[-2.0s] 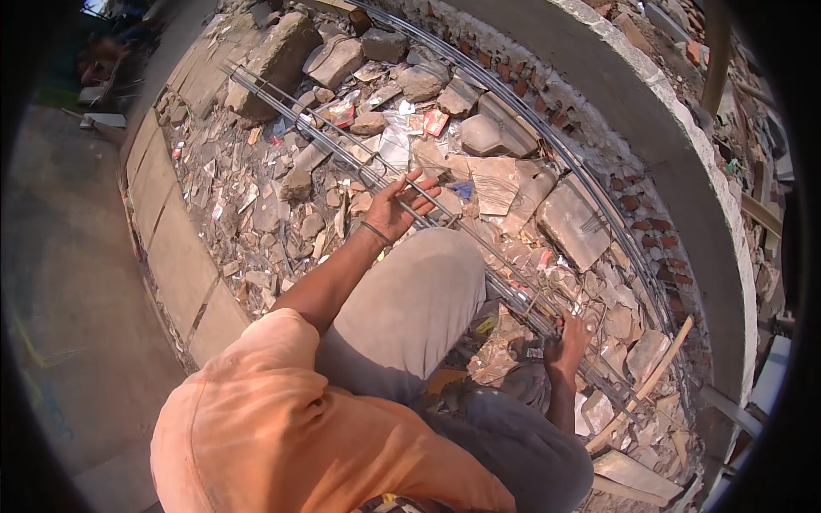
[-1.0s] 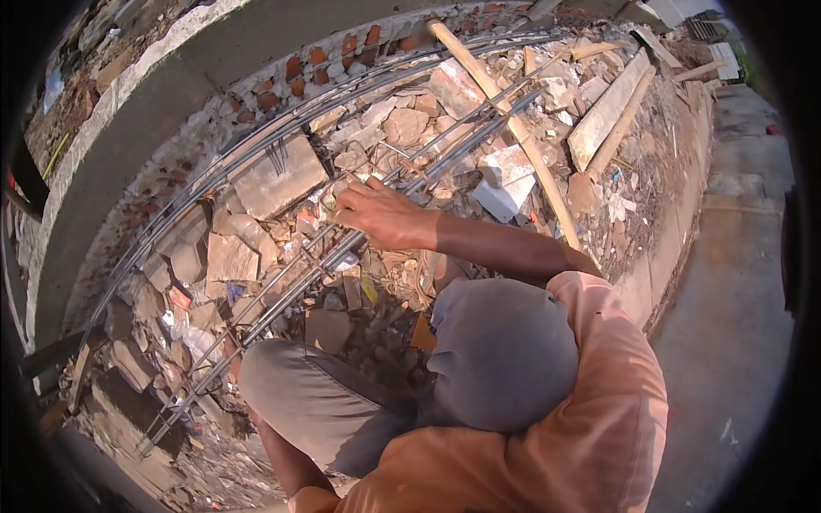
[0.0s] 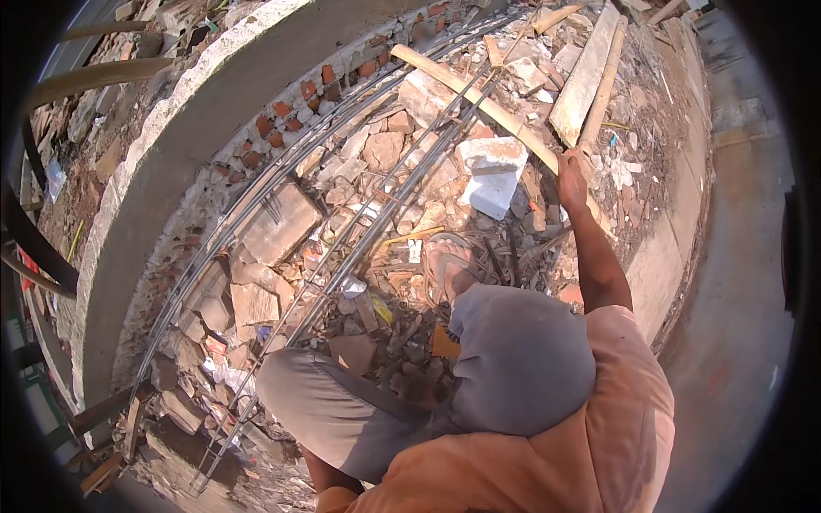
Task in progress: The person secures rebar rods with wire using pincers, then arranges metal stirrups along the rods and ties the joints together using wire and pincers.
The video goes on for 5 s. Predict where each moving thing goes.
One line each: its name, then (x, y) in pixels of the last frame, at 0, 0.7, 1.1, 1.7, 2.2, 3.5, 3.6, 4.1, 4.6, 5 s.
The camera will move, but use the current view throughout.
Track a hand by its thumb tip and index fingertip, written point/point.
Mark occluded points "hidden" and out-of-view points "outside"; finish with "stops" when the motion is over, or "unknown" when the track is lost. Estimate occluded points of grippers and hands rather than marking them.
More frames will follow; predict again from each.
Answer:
long rebar cage with stirrups: hidden hidden (278, 353) (257, 376) (262, 382) (331, 272) (336, 262) (329, 269) (334, 263) (340, 246)
pale split bamboo slat: (513, 126) (603, 177) (603, 177) (603, 177) (603, 177) (603, 177) (603, 177) (603, 177) (603, 177) (602, 164)
white painted masonry chunk: (491, 154) (491, 154) (491, 154) (491, 154) (491, 154) (491, 154) (491, 154) (482, 134) (505, 173) (508, 177)
right hand: (564, 174)/(563, 157) (393, 249)/(370, 224) (345, 247)/(304, 254) (329, 244)/(274, 264) (341, 253)/(337, 259) (480, 189)/(478, 183) (502, 181)/(503, 175) (492, 118)/(504, 127) (519, 163)/(545, 155) (584, 226)/(594, 232)

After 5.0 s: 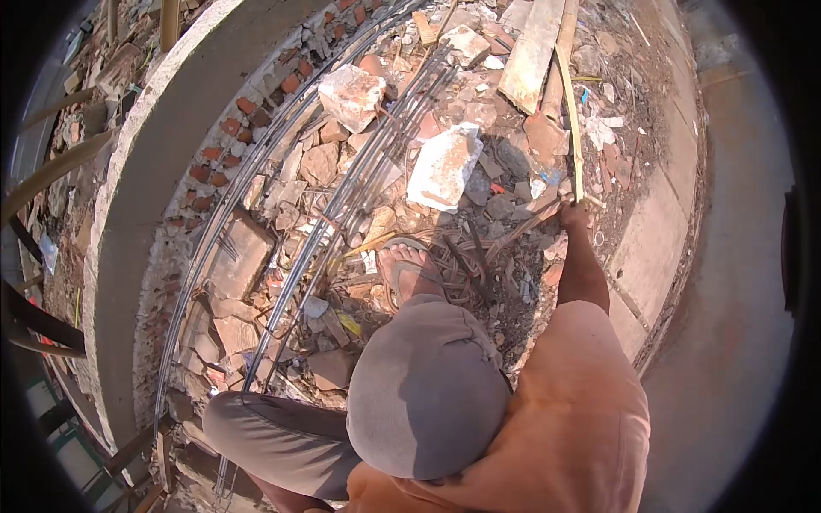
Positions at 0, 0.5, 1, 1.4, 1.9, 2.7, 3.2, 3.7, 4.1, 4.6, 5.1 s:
long rebar cage with stirrups: (308, 263) (306, 240) (300, 250) (304, 269) (314, 265) (330, 230) (335, 228) (333, 230) (329, 223) (334, 232) (310, 266)
pale split bamboo slat: (573, 126) (556, 103) (455, 130) (455, 141) (443, 139) stops
left hand: (220, 413)/(223, 406) (227, 404)/(231, 398) (231, 403)/(236, 397) (231, 404)/(236, 399) (225, 403)/(231, 401) (356, 183)/(356, 186) (357, 186)/(358, 196) (358, 180)/(356, 189) (352, 185)/(352, 189) (345, 196)/(347, 188) (359, 179)/(357, 197)
right hand: (564, 197)/(577, 201) (563, 200)/(580, 190) (502, 187)/(509, 157) (447, 182)/(450, 165) (357, 174)/(357, 181) (450, 74)/(452, 89) (432, 92)/(431, 104) (437, 91)/(436, 104) (442, 63)/(440, 71) (440, 56)/(437, 62) (431, 62)/(432, 71)

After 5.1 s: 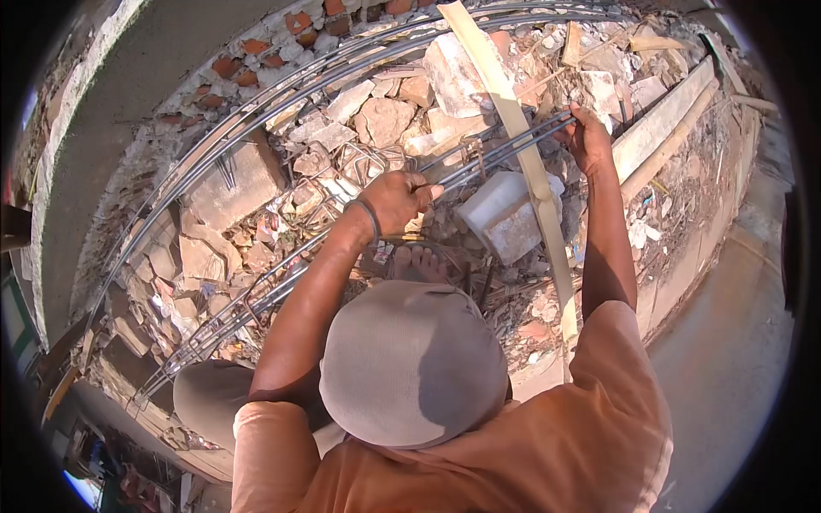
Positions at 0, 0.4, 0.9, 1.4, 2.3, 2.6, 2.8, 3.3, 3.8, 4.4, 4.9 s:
long rebar cage with stirrups: (327, 250) (327, 232) (355, 210) (359, 231) (315, 248) (380, 209) (368, 227) (337, 238) (347, 237) (248, 330) (248, 330)
left hand: (438, 192)/(421, 205) (429, 184)/(421, 194) (413, 186)/(398, 194) (414, 186)/(402, 196) (477, 168)/(449, 162) (470, 160)/(454, 165) (461, 162)/(450, 171) (458, 163)/(449, 172) (443, 176)/(436, 175) (229, 232)/(220, 223) (242, 279)/(241, 260)
right hand: (574, 102)/(566, 109) (558, 166)/(552, 159) (571, 151)/(567, 143) (582, 118)/(573, 107) (567, 121)/(553, 116) (568, 124)/(556, 123) (562, 124)/(552, 117) (577, 144)/(569, 137) (548, 128)/(546, 123) (582, 88)/(578, 74) (295, 230)/(293, 213)

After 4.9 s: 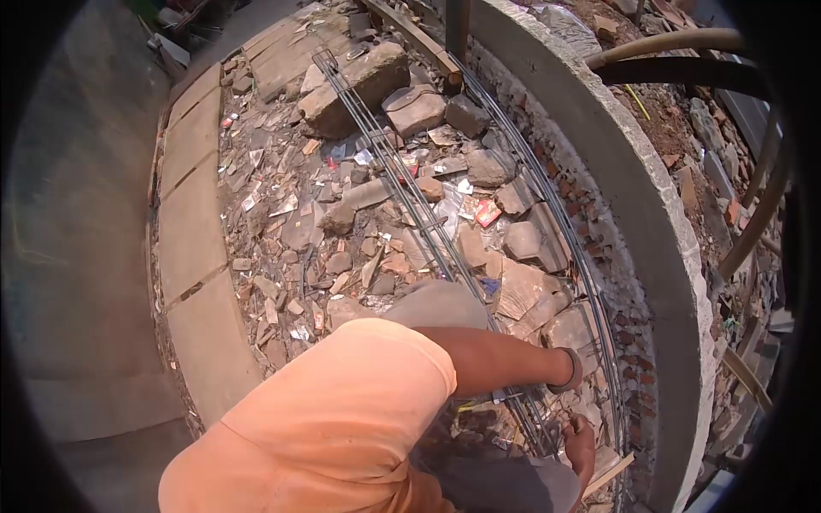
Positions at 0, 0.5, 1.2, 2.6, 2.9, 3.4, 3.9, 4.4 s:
long rebar cage with stirrups: (462, 282) (515, 357) (532, 420) (554, 390) stops
left hand: (547, 386)/(554, 382) (542, 430)/(544, 421) (554, 439)/(555, 429) (542, 473)/(551, 467) (563, 470)/(577, 465) (595, 429)/(607, 418) (602, 294)/(596, 280) (508, 310)/(523, 293)
right hand: (568, 425)/(571, 417) (555, 499)/(554, 495) (558, 475)/(551, 468) (498, 495)/(492, 492) (458, 499)/(463, 500) (450, 495)/(446, 499) (511, 471)/(513, 464) (538, 440)/(540, 430)

